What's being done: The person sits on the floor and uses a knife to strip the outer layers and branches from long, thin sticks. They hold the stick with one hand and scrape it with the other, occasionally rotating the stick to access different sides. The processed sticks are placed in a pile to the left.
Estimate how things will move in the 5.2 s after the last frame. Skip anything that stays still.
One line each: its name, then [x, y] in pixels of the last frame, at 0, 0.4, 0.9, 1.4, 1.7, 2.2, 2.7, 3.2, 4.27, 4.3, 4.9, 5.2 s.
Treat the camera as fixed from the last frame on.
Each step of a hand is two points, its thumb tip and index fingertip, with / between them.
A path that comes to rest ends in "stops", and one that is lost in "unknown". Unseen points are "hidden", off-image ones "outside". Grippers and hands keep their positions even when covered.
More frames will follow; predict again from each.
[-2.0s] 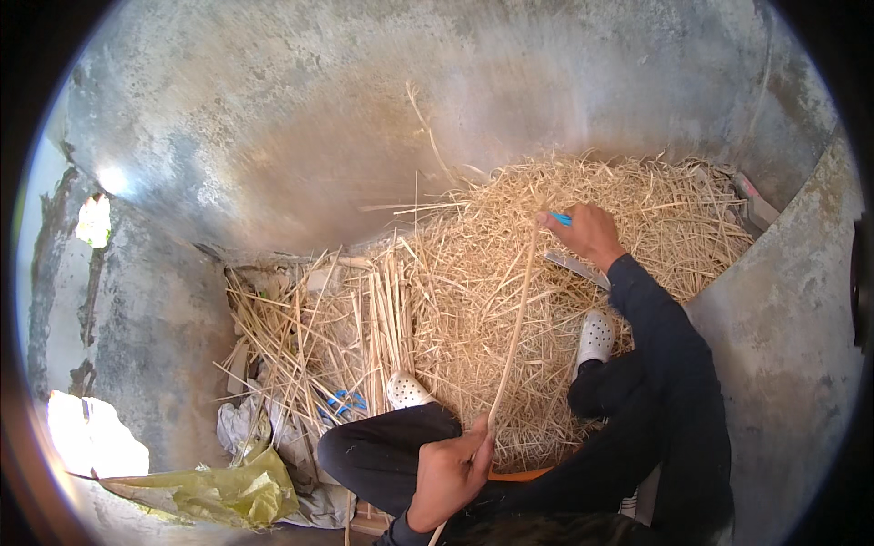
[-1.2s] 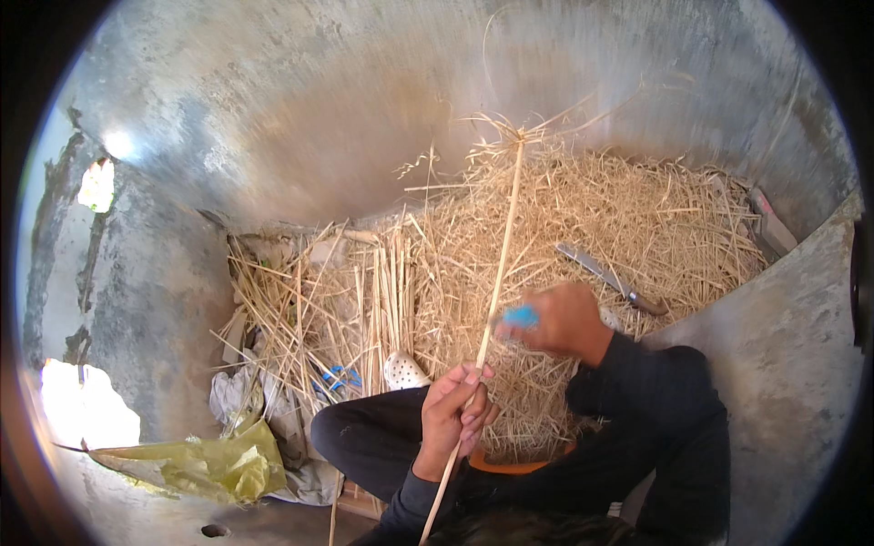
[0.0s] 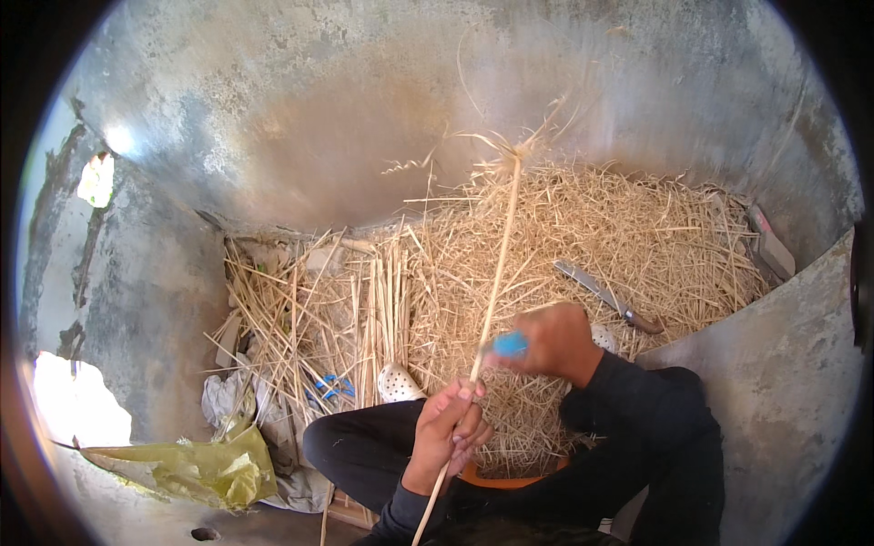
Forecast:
long shaved bamboo stick: [483, 341] [481, 346] [486, 346] [521, 352] [494, 330] [497, 322] [523, 330] [517, 340] [498, 331] [496, 329] stops
blue utility knife: [512, 344] [508, 353] [523, 337] [613, 233] [555, 313] [520, 359] [570, 258] [557, 299] [528, 346] [526, 345] [532, 324] [528, 327]
left hand: [464, 388]/[479, 392] [464, 391]/[482, 396] [468, 406]/[485, 412] [483, 446]/[500, 447] [467, 409]/[488, 412] [482, 398]/[491, 394] [494, 426]/[502, 426] [489, 444]/[498, 454] [473, 428]/[484, 433] [473, 426]/[484, 430] [475, 412]/[489, 412] [469, 413]/[484, 413]
right hand: [489, 365]/[534, 338] [482, 381]/[529, 350] [498, 356]/[540, 335] [579, 229]/[608, 253] [519, 332]/[562, 318] [495, 382]/[547, 349] [528, 282]/[561, 287] [527, 306]/[558, 301] [494, 385]/[545, 355] [495, 377]/[547, 349] [507, 358]/[555, 331] [499, 351]/[551, 332]

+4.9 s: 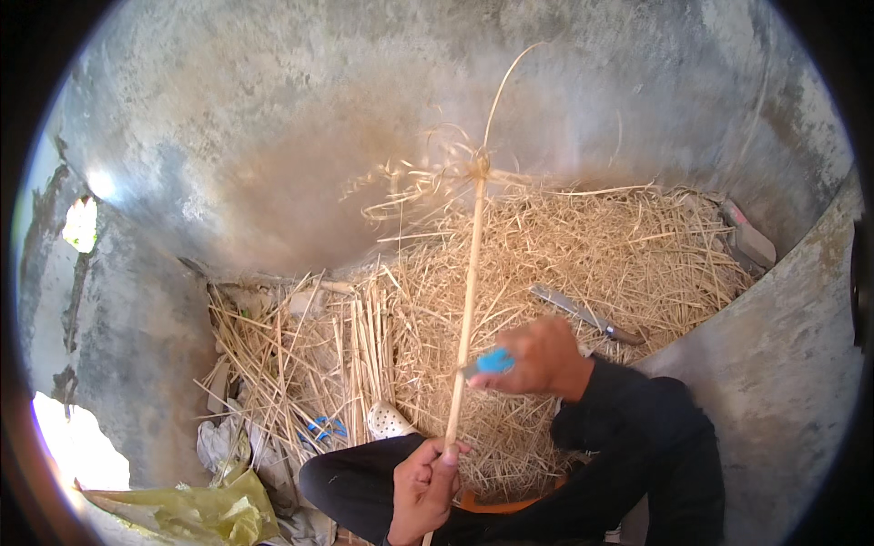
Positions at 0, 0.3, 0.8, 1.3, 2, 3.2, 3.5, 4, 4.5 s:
long shaved bamboo stick: [462, 362] [458, 366] [505, 390] [457, 422] [438, 458] [292, 301] [237, 275] [270, 292] [346, 309]
blue utility knife: [496, 362] [492, 365] [565, 248] [482, 436] [488, 403] [504, 460] stops
long knife with wooden handle: [586, 314] [586, 314] [586, 314] [586, 314] [586, 314] [586, 314] [564, 310] [583, 316] [556, 296]
left hand: [454, 448]/[468, 446] [448, 450]/[463, 448] [483, 489]/[493, 493] [454, 481]/[465, 474] [435, 527]/[442, 518] [309, 296]/[305, 294] [263, 270]/[256, 272] [300, 305]/[288, 306] [378, 324]/[375, 325]
right hand: [479, 394]/[525, 362] [471, 389]/[521, 364] [533, 252]/[574, 259] [456, 435]/[507, 404] [448, 372]/[506, 346] [490, 422]/[498, 413] [583, 314]/[593, 315] [621, 343]/[628, 334] [589, 318]/[601, 316]

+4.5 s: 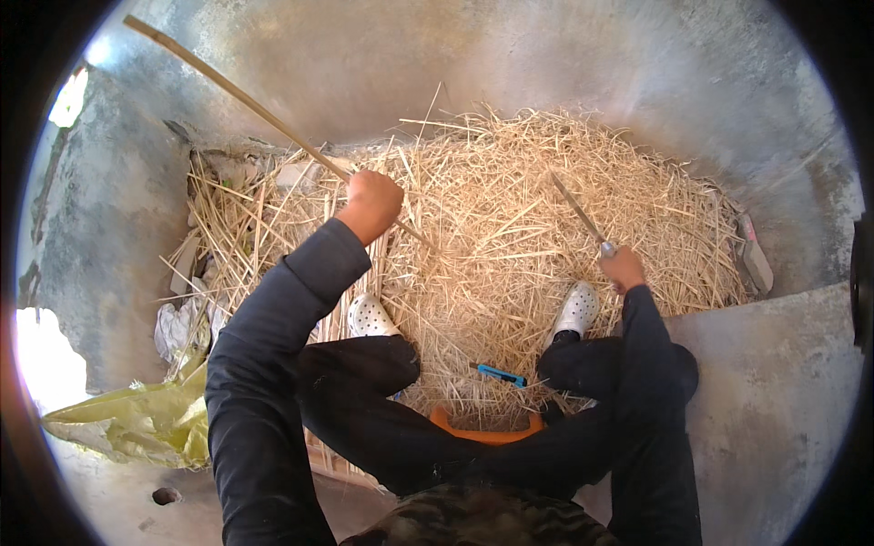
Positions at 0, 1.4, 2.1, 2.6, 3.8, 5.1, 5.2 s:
long shaved bamboo stick: [352, 182] [250, 247] [262, 215] [300, 196] [279, 195] stops
long knife with wooden handle: [590, 225] [449, 299] [441, 309] [424, 289] [444, 324] [450, 326] [447, 318]
left hand: [388, 206]/[383, 207] [266, 204]/[173, 247] [226, 197]/[278, 210] [272, 189]/[318, 199] [244, 180]/[276, 177] [247, 171]/[277, 184] [244, 178]/[279, 193]
right hand: [602, 259]/[612, 261] [461, 336]/[466, 340] [462, 344]/[468, 348] [467, 355]/[478, 352] [475, 386]/[478, 378] [468, 361]/[472, 364] [470, 365]/[474, 367]

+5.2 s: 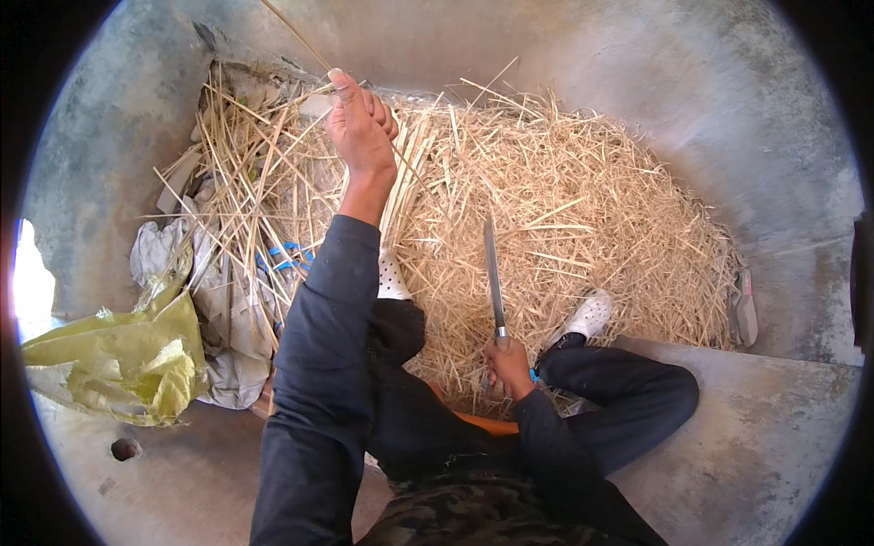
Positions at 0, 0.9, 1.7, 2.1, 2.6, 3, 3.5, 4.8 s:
long shaved bamboo stick: [369, 113] [381, 133] [405, 130] [375, 124] [369, 112] [334, 103] [376, 128] [396, 115]
long knife with wooden handle: [497, 298] [489, 255] [479, 304] [479, 307] [470, 309] [477, 316] [494, 245] [477, 282]
left hand: [331, 77]/[365, 110] [371, 114]/[389, 145] [393, 105]/[409, 138] [347, 75]/[372, 115] [337, 60]/[369, 105] [281, 62]/[327, 105] [352, 98]/[380, 130] [377, 72]/[396, 96]
right hand: [487, 348]/[490, 351] [481, 318]/[488, 317] [478, 332]/[486, 325] [476, 345]/[479, 347] [480, 337]/[486, 333] [484, 356]/[486, 355] [498, 328]/[505, 318] [471, 324]/[474, 326]

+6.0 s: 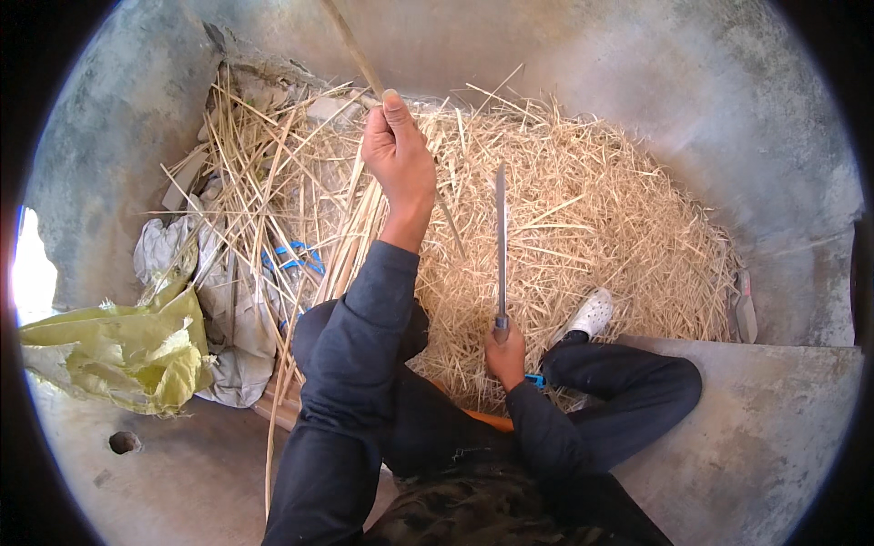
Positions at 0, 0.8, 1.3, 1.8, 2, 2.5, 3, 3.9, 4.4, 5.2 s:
long shaved bamboo stick: [404, 139] [282, 142] [322, 105] [446, 115] [465, 121] [472, 151] [569, 171] [159, 164] hidden hidden
blue utility knife: [533, 381] [533, 381] [533, 381] [517, 380] [516, 379] [515, 381] [667, 250] [634, 279] [591, 318] [526, 327]
long knife with wooden handle: [501, 266] [606, 287] [610, 253] [596, 248] stops
left hand: [392, 97]/[407, 128] [218, 150]/[256, 129] [265, 96]/[311, 85] outside outside outside [594, 103]/[607, 101] [160, 145]/[146, 156] [380, 288]/[365, 284] [363, 267]/[360, 266]
right hand: [488, 333]/[492, 329] [612, 311]/[617, 305] [620, 258]/[627, 258] [522, 367]/[528, 356] [517, 368]/[523, 357] [517, 377]/[519, 367] [624, 246]/[619, 235] [613, 273]/[611, 266] [597, 322]/[596, 322] [545, 334]/[545, 334]

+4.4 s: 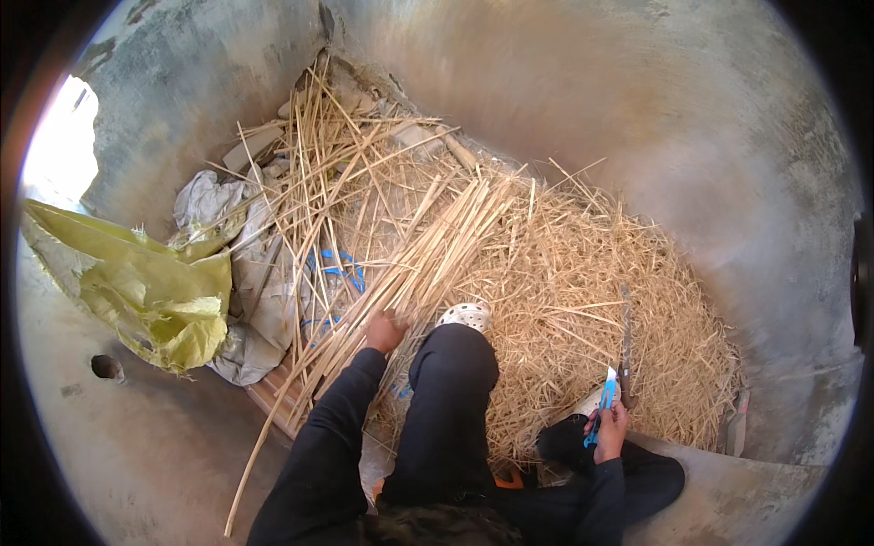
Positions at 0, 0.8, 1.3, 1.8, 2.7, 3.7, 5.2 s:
blue utility knife: [604, 405] [539, 397] [537, 413] [535, 418] stops
thin bamboo strip: hidden hidden [388, 319] [299, 168] hidden hidden hidden
flat bamboo strip: hidden hidden hidden hidden [388, 344] [281, 193] [391, 322]
left hand: [407, 322]/[394, 314] [401, 298]/[398, 297] [393, 330]/[387, 330] [309, 173]/[303, 170] [385, 357]/[380, 359] [279, 177]/[280, 180] [395, 336]/[388, 339]
right hand: [602, 409]/[601, 409] [552, 409]/[551, 408] [543, 421]/[542, 420] [539, 424]/[539, 423] [536, 425]/[535, 422] stops

